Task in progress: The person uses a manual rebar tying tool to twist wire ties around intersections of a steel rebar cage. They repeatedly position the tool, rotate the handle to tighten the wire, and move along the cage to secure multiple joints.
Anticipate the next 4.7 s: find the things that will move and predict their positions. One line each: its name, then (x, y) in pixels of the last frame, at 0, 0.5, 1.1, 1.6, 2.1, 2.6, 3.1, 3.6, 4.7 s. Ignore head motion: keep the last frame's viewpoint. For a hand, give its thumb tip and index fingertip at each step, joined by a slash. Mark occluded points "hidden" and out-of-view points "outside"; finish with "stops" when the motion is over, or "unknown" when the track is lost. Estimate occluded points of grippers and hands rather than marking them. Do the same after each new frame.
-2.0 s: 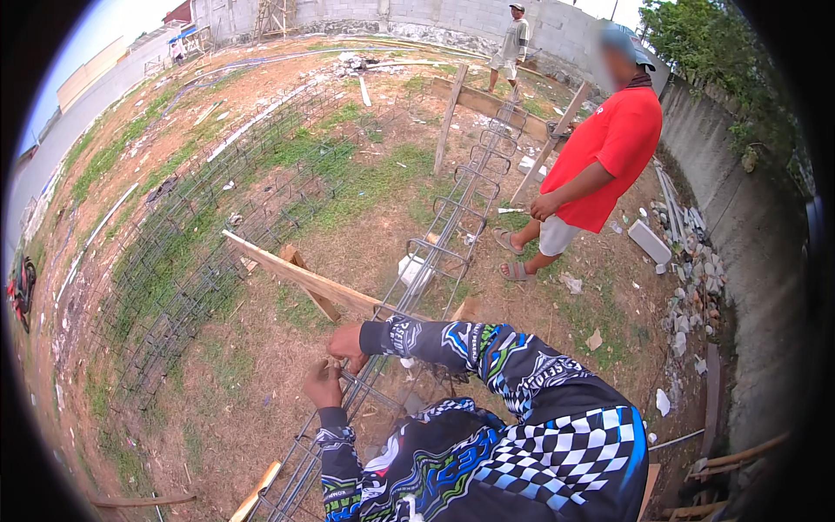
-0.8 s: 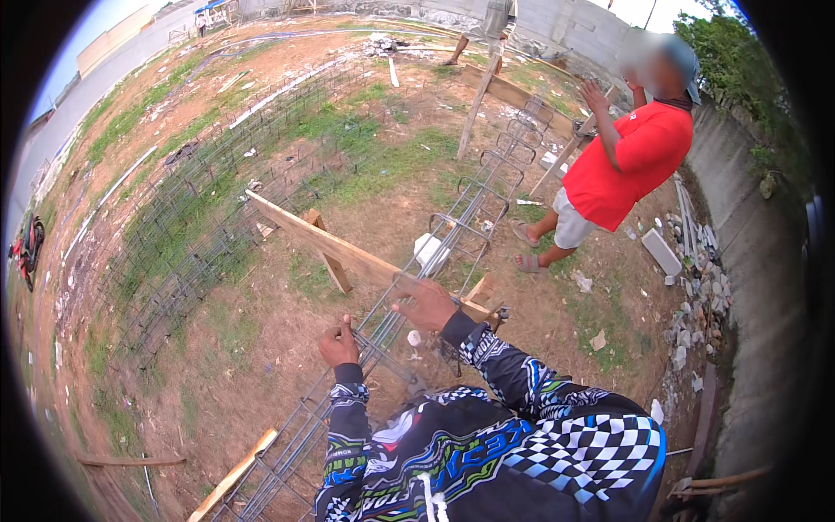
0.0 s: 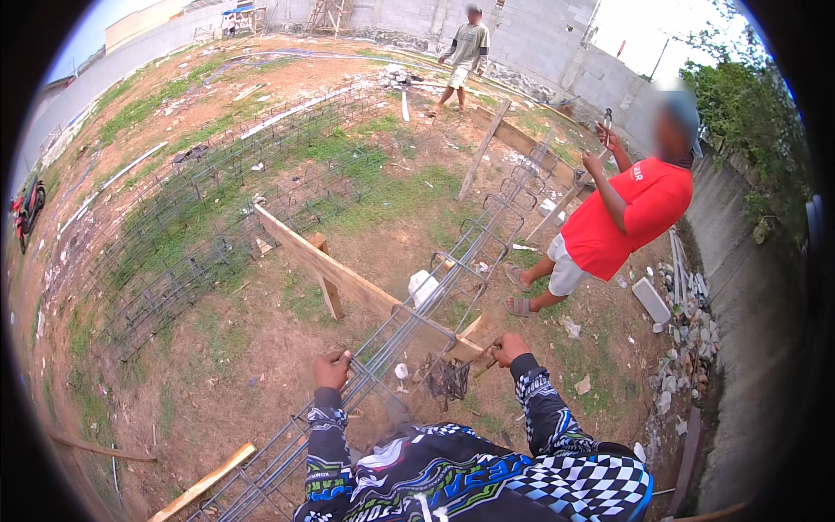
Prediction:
pincers with yellow-green handles: (488, 356) (580, 256) (585, 309) (622, 314) (436, 287) (363, 286) (341, 307) (340, 307) (377, 357)
left hand: (349, 352)/(347, 355) (344, 351)/(346, 359) (334, 349)/(335, 356) (336, 351)/(337, 358) (339, 351)/(342, 354) (339, 347)/(336, 344) (337, 344)/(339, 347) (342, 346)/(338, 345) (423, 335)/(409, 336)
right hand: (490, 352)/(495, 346) (610, 279)/(606, 262) (576, 307)/(568, 301) (625, 311)/(627, 304) (432, 288)/(438, 271) (360, 279)/(367, 257) (338, 299)/(340, 277) (330, 294)/(331, 296) (369, 338)/(375, 329)

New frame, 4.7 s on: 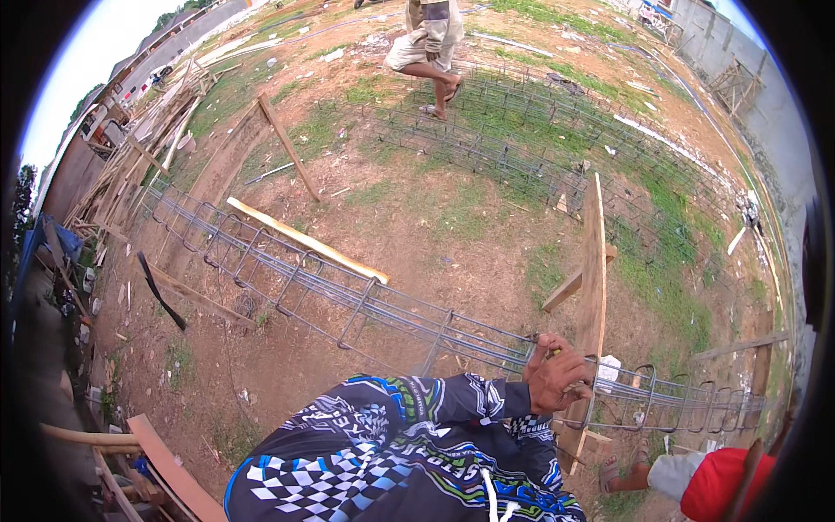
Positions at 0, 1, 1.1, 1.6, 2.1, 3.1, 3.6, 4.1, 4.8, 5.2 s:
pincers with yellow-green handles: (553, 358) (552, 350) (556, 346) (564, 328) (578, 318) (573, 286) (538, 316) (521, 302) (594, 289) (564, 294)
left hand: (593, 389)/(587, 376) (602, 379)/(610, 357) (601, 379)/(612, 363) (623, 337)/(611, 302) (623, 313)/(595, 322) (615, 253)/(596, 258) (567, 322)/(557, 321) (534, 280)/(532, 294) (629, 294)/(606, 291) (600, 273)/(588, 281)
right hand: (556, 340)/(565, 342) (560, 329)/(570, 328) (561, 331)/(571, 331) (557, 329)/(568, 327) (557, 307)/(563, 302) (546, 274)/(554, 269) (512, 331)/(521, 300) (504, 323)/(505, 292) (542, 300)/(562, 291) (529, 293)/(530, 294)

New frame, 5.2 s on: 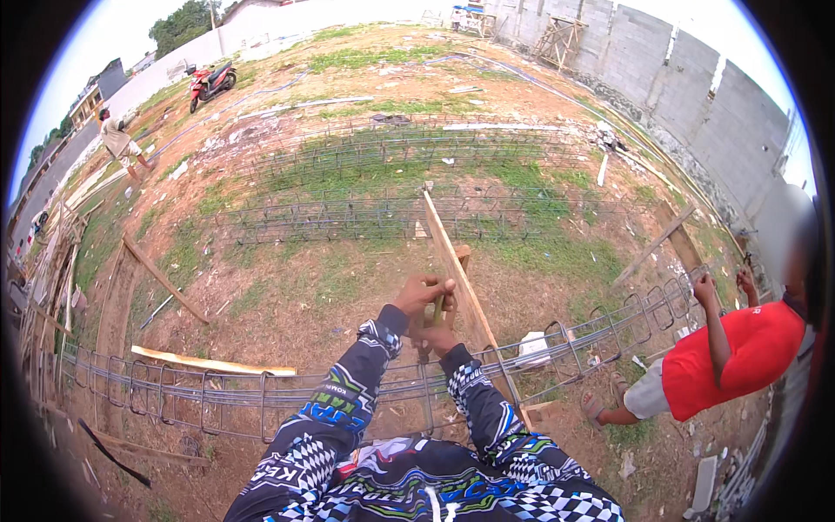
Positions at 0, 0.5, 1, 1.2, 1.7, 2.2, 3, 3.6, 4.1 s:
pincers with yellow-green handles: (436, 316) (433, 324) (426, 327) (429, 288) (439, 291) (444, 320) (483, 341) (441, 369) (475, 379)
left hand: (455, 283)/(451, 294) (457, 294)/(455, 301) (448, 298)/(443, 303) (458, 278)/(443, 281) (471, 285)/(457, 289) (455, 281)/(453, 299) (413, 350)/(404, 349) (390, 375)/(389, 365) (398, 453)/(393, 456)
right hand: (406, 330)/(410, 329) (409, 327)/(412, 323) (403, 331)/(404, 327) (407, 314)/(417, 312) (417, 308)/(428, 310) (418, 322)/(422, 323) (472, 357)/(480, 349) (447, 386)/(450, 373) (478, 414)/(482, 384)

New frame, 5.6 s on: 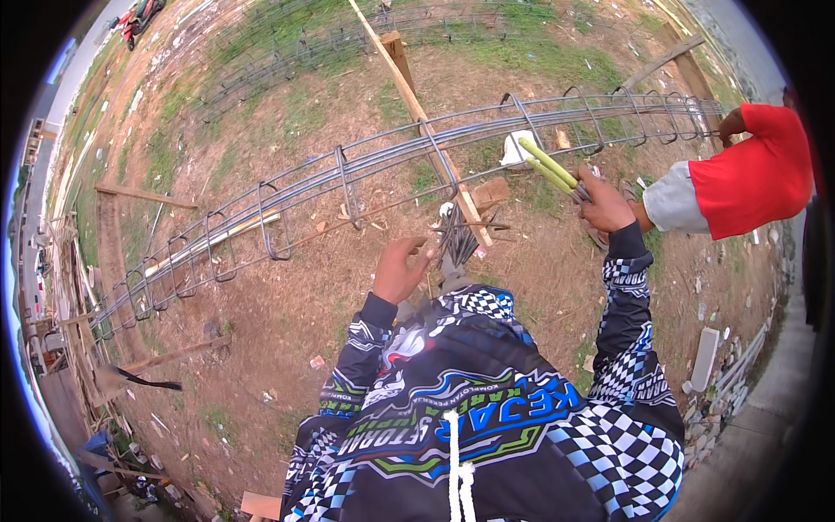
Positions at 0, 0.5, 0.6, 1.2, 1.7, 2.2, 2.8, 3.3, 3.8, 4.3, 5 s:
pincers with yellow-green handles: (555, 172) (510, 164) (491, 174) (459, 203) hidden hidden hidden hidden hidden hidden hidden
thin piece of tie wire: hidden hidden hidden hidden hidden hidden hidden hidden (120, 347) (124, 349) (76, 347)
left hand: (429, 255)/(422, 240) (400, 312)/(391, 309) (400, 316)/(390, 313) (400, 377)/(400, 380) (308, 421)/(311, 420) (300, 434)/(307, 434) (235, 419)/(241, 416) (116, 353)/(115, 348) (117, 355)/(117, 352) (118, 357)/(119, 354) (111, 360)/(113, 359)
right hand: (584, 204)/(572, 179) (556, 160)/(532, 150) (531, 159)/(511, 155) (473, 177)/(461, 166) (234, 345)/(231, 338) (114, 356)/(120, 354) (122, 351)/(123, 351) (122, 344)/(124, 345) (123, 344)/(127, 343) (127, 342)/(130, 344) (37, 320)/(42, 324)

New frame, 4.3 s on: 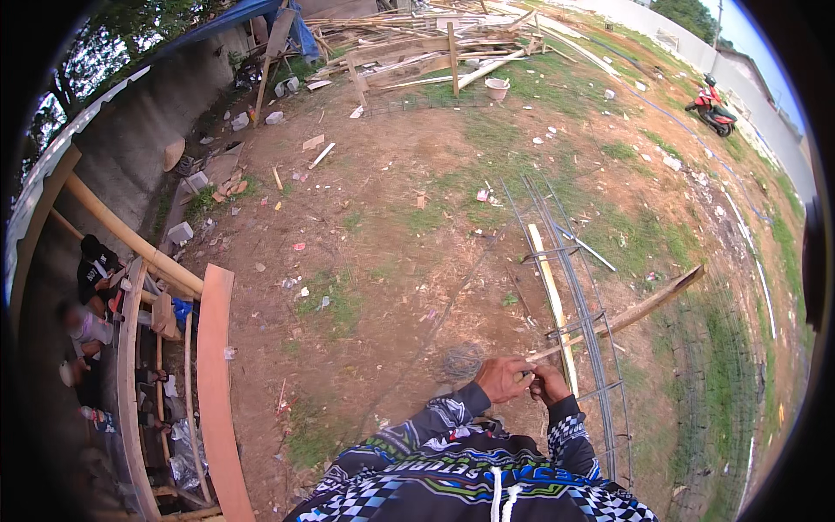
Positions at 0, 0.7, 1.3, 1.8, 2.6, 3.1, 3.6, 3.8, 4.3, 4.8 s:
thin piece of tie wire: (532, 373) (597, 287) (384, 413) (453, 356) (476, 334) (459, 339) (447, 337) (441, 341) stops
left hand: (530, 377)/(530, 366) (533, 369)/(524, 348) (281, 376)/(296, 362) (365, 304)/(378, 285) (382, 254)/(405, 241) (397, 274)/(418, 268) (386, 273)/(398, 262) (373, 272)/(387, 262) (357, 272)/(370, 261) (352, 269)/(360, 251)
right hand: (535, 365)/(529, 372) (702, 182)/(686, 193) (474, 434)/(485, 444) (562, 392)/(544, 406) (567, 392)/(549, 399) (517, 396)/(499, 387) (505, 401)/(498, 398) (505, 407)/(495, 402) (519, 411)/(509, 412) (529, 415)/(521, 420)

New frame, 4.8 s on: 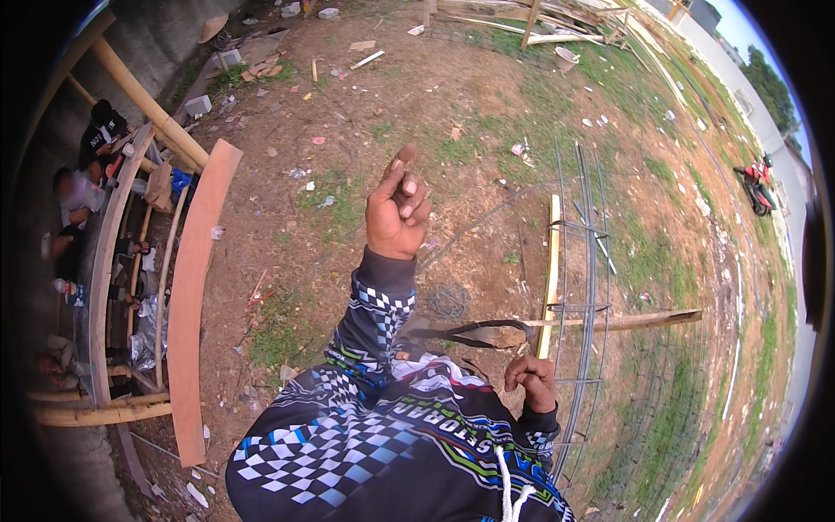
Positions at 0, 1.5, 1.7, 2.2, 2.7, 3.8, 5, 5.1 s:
thin piece of tie wire: (463, 271) hidden hidden outside outside outside outside outside
left hand: (394, 164)/(408, 149) (601, 324)/(613, 329) (607, 453)/(612, 461) outside outside outside outside outside
right hand: (520, 379)/(511, 381) outside outside outside outside outside outside outside

